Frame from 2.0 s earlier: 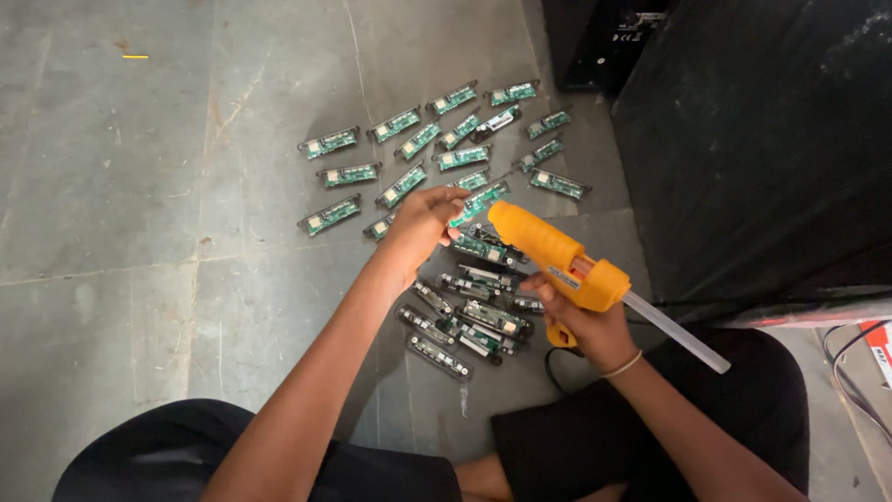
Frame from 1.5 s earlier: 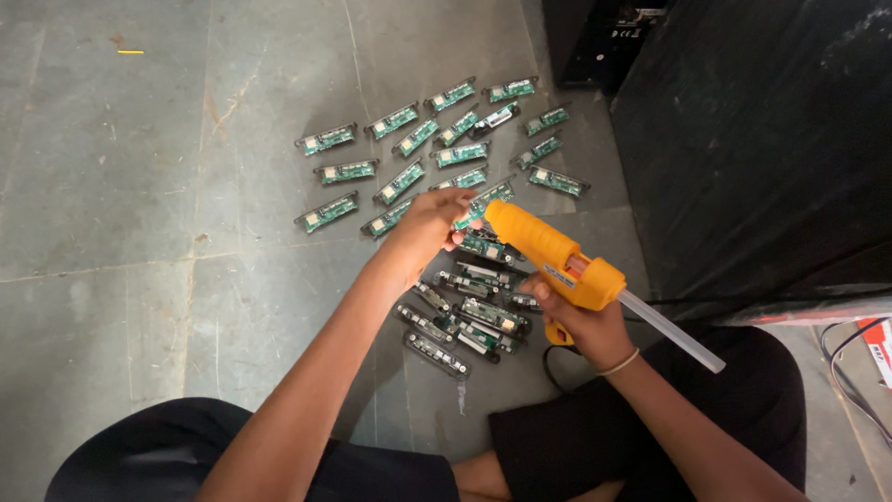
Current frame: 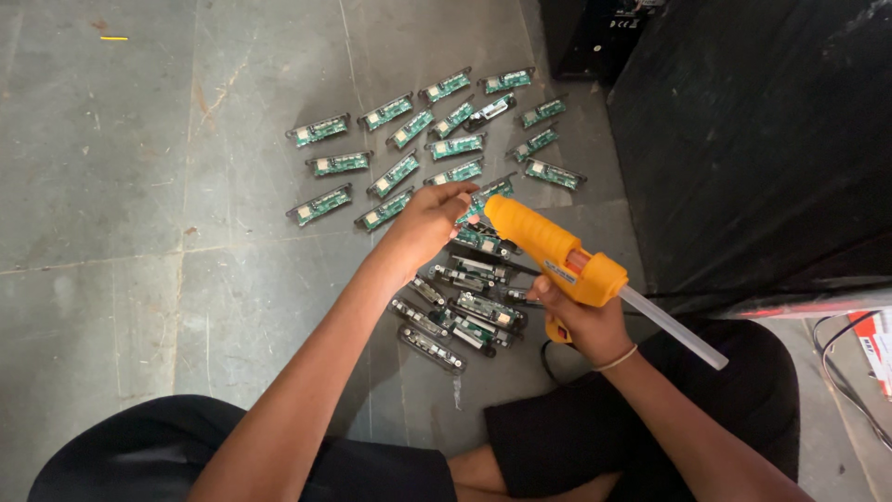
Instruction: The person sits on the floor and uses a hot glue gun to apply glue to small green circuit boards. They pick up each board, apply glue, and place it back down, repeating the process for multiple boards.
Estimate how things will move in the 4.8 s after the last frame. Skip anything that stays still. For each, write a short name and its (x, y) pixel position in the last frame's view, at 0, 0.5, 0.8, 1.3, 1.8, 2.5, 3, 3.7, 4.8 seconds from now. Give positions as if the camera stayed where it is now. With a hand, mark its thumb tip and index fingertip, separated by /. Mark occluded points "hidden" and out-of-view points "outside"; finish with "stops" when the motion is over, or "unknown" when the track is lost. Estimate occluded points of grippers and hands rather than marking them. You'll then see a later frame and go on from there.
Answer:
yellow hot glue gun: (556, 254) (564, 252) (562, 253) (576, 247) stops
right hand: (541, 284)/(547, 260) (546, 280)/(551, 262) (545, 281)/(551, 261) (555, 272)/(558, 260) stops

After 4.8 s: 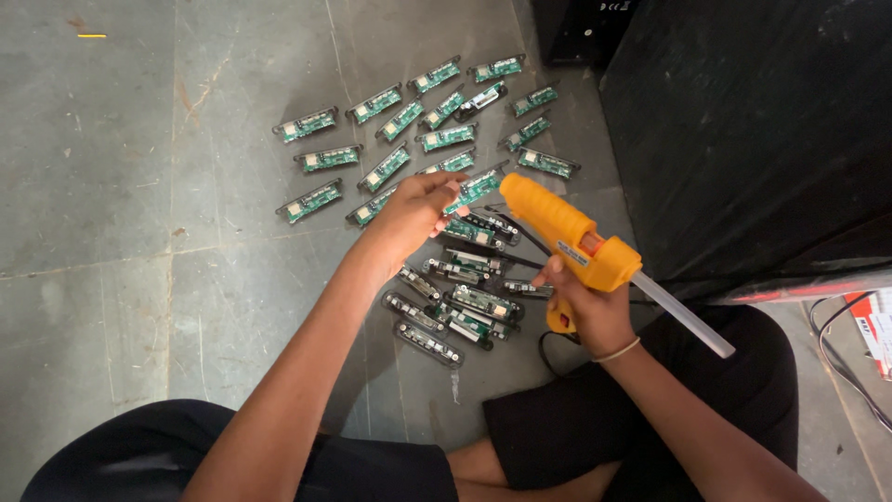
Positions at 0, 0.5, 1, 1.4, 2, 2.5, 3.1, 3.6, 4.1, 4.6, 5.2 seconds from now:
yellow hot glue gun: (570, 234) (573, 234) (574, 235) (566, 238) (552, 246) (557, 243) (559, 240) (566, 238) (570, 235) (571, 234) (579, 233)
right hand: (550, 262)/(552, 246) (555, 259)/(557, 243) (554, 261)/(557, 244) (548, 264)/(547, 249) (535, 272)/(535, 254) (539, 272)/(540, 252) (543, 269)/(544, 249) (546, 262)/(547, 245) (550, 261)/(554, 240) (553, 260)/(558, 237) (561, 260)/(570, 238)

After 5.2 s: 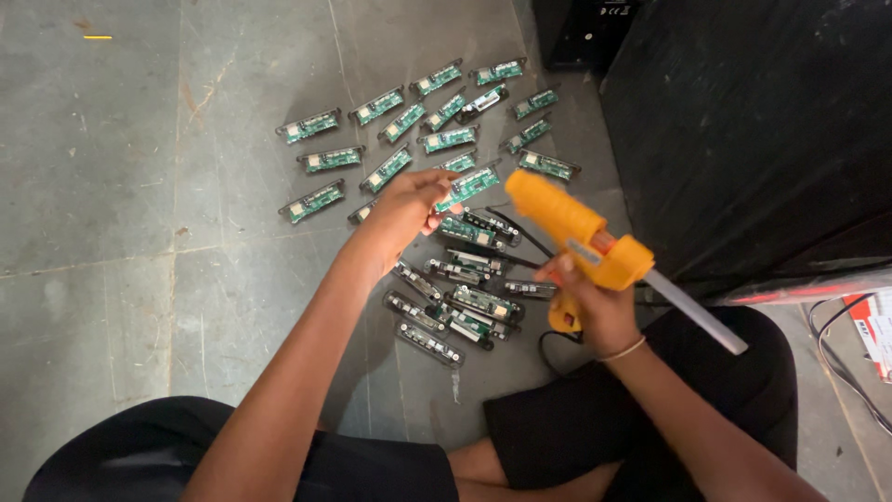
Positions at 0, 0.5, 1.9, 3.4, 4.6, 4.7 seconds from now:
yellow hot glue gun: (580, 233) (552, 246) (567, 237) (595, 224) (663, 202) (648, 207)
small green circuit board: (467, 187) (472, 190) (470, 190) (449, 174) (5, 60) (246, 77)
left hand: (445, 187)/(463, 180) (453, 188)/(468, 181) (452, 186)/(468, 181) (429, 173)/(445, 166) (65, 115)/(63, 106) (244, 110)/(232, 90)
right hand: (561, 259)/(571, 238) (536, 274)/(535, 253) (549, 264)/(546, 250) (576, 248)/(578, 225) (642, 220)/(644, 199) (628, 227)/(629, 206)

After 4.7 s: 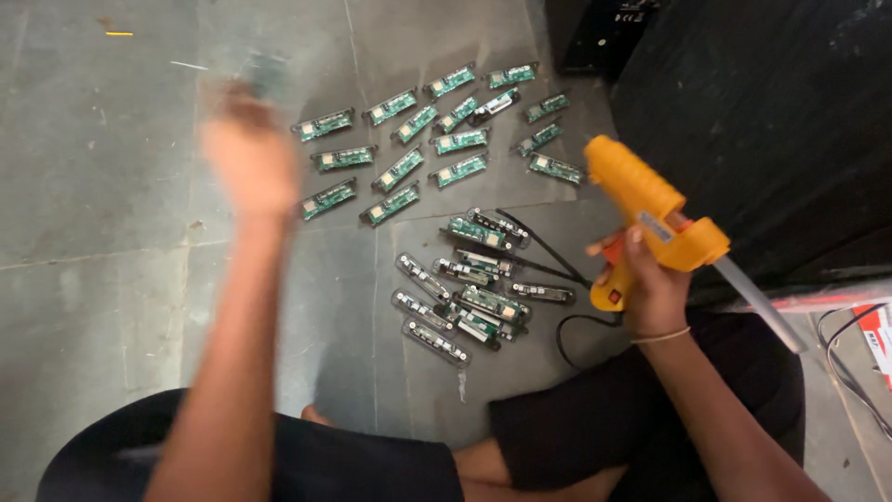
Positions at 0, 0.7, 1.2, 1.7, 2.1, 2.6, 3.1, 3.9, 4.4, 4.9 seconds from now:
yellow hot glue gun: (654, 211) (701, 194) (604, 232) (606, 230) (605, 232) (604, 232) (600, 233) (600, 236) (606, 231) (615, 230)
small green circuit board: (262, 78) (468, 171) (465, 169) (460, 177) (464, 181) (462, 185) (458, 177) (457, 173) (466, 170) (466, 175)
left hand: (259, 110)/(248, 90) (449, 174)/(457, 166) (429, 163)/(459, 159) (429, 163)/(460, 167) (435, 171)/(464, 171) (430, 168)/(462, 171) (428, 168)/(458, 165) (426, 158)/(461, 158) (432, 165)/(461, 161) (441, 169)/(458, 171)
right hand: (634, 230)/(634, 210) (672, 205)/(676, 196) (595, 257)/(581, 229) (598, 257)/(580, 233) (598, 258)/(578, 236) (601, 257)/(578, 237) (599, 258)/(577, 242) (600, 258)/(576, 246) (602, 255)/(580, 238) (602, 254)/(583, 235)

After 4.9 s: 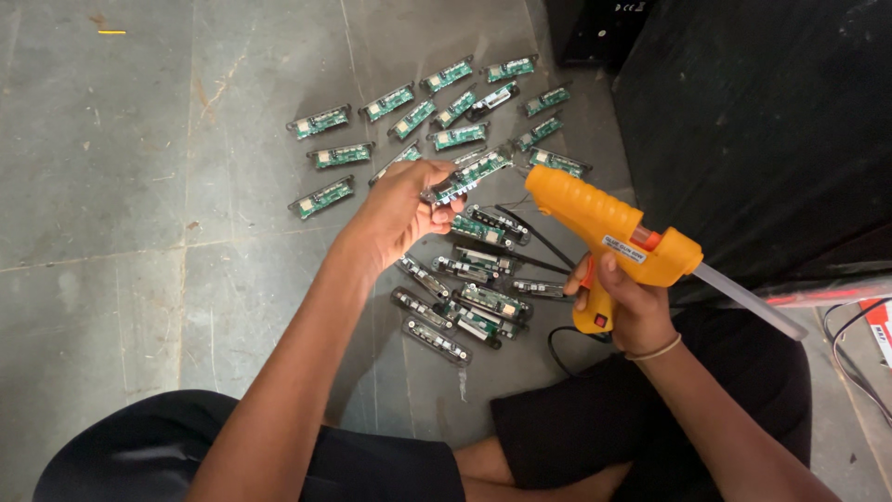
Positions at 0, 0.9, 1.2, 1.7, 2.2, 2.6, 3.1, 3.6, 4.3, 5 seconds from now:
yellow hot glue gun: (620, 230) (616, 228) (621, 221) (593, 245) (579, 256) (578, 255) (581, 254) (588, 251) stops
small green circuit board: (468, 174) (475, 175) (480, 178) (481, 169) (456, 150) stops
left hand: (442, 169)/(460, 170) (449, 172)/(465, 170) (451, 175)/(470, 173) (466, 188)/(472, 165) (460, 173)/(452, 168) stops
right hand: (607, 255)/(588, 235) (608, 251)/(588, 232) (607, 243)/(597, 226) (578, 277)/(565, 244) (565, 289)/(552, 275) (561, 290)/(551, 282) (561, 291)/(554, 286) (570, 285)/(562, 281) stops

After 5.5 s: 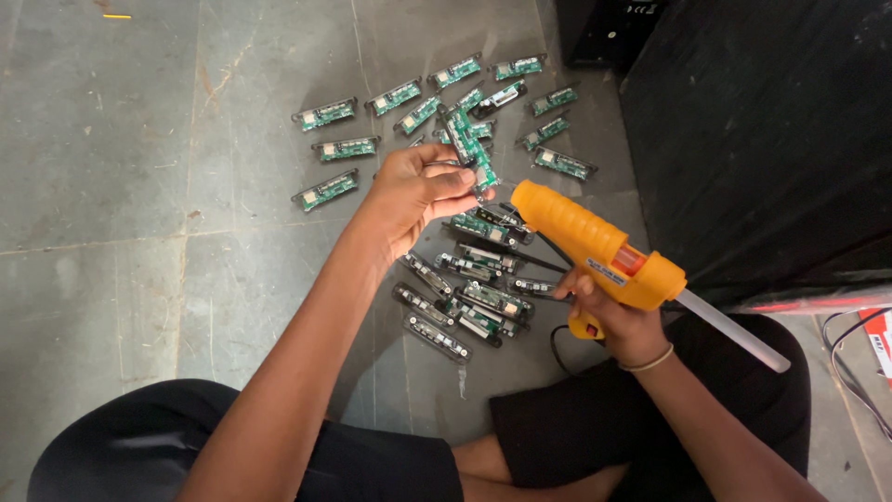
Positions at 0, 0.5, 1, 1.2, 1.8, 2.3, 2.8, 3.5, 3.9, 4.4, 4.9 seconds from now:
yellow hot glue gun: (599, 250) (605, 241) (751, 196) (608, 238) (597, 248) (769, 190) (631, 213) (642, 200) (676, 189) stops
small green circuit board: (470, 149) (469, 151) (460, 154) (453, 146) (439, 131) (390, 116) (466, 183) (367, 230) (355, 236) (354, 228) (357, 227)
left hand: (469, 175)/(471, 160) (465, 177)/(471, 159) (454, 182)/(464, 164) (451, 174)/(460, 160) (438, 162)/(445, 141) (390, 152)/(394, 128) (448, 210)/(452, 179) (341, 237)/(360, 218) (326, 244)/(350, 225) (323, 238)/(346, 219) (327, 225)/(341, 214)
right hand: (576, 283)/(569, 274) (583, 270)/(585, 255) (714, 208)/(730, 190) (579, 277)/(592, 252) (581, 278)/(595, 249) (731, 197)/(750, 190) (605, 243)/(621, 215) (616, 224)/(628, 201) (661, 198)/(667, 179) (658, 198)/(666, 180) (653, 200)/(660, 185)

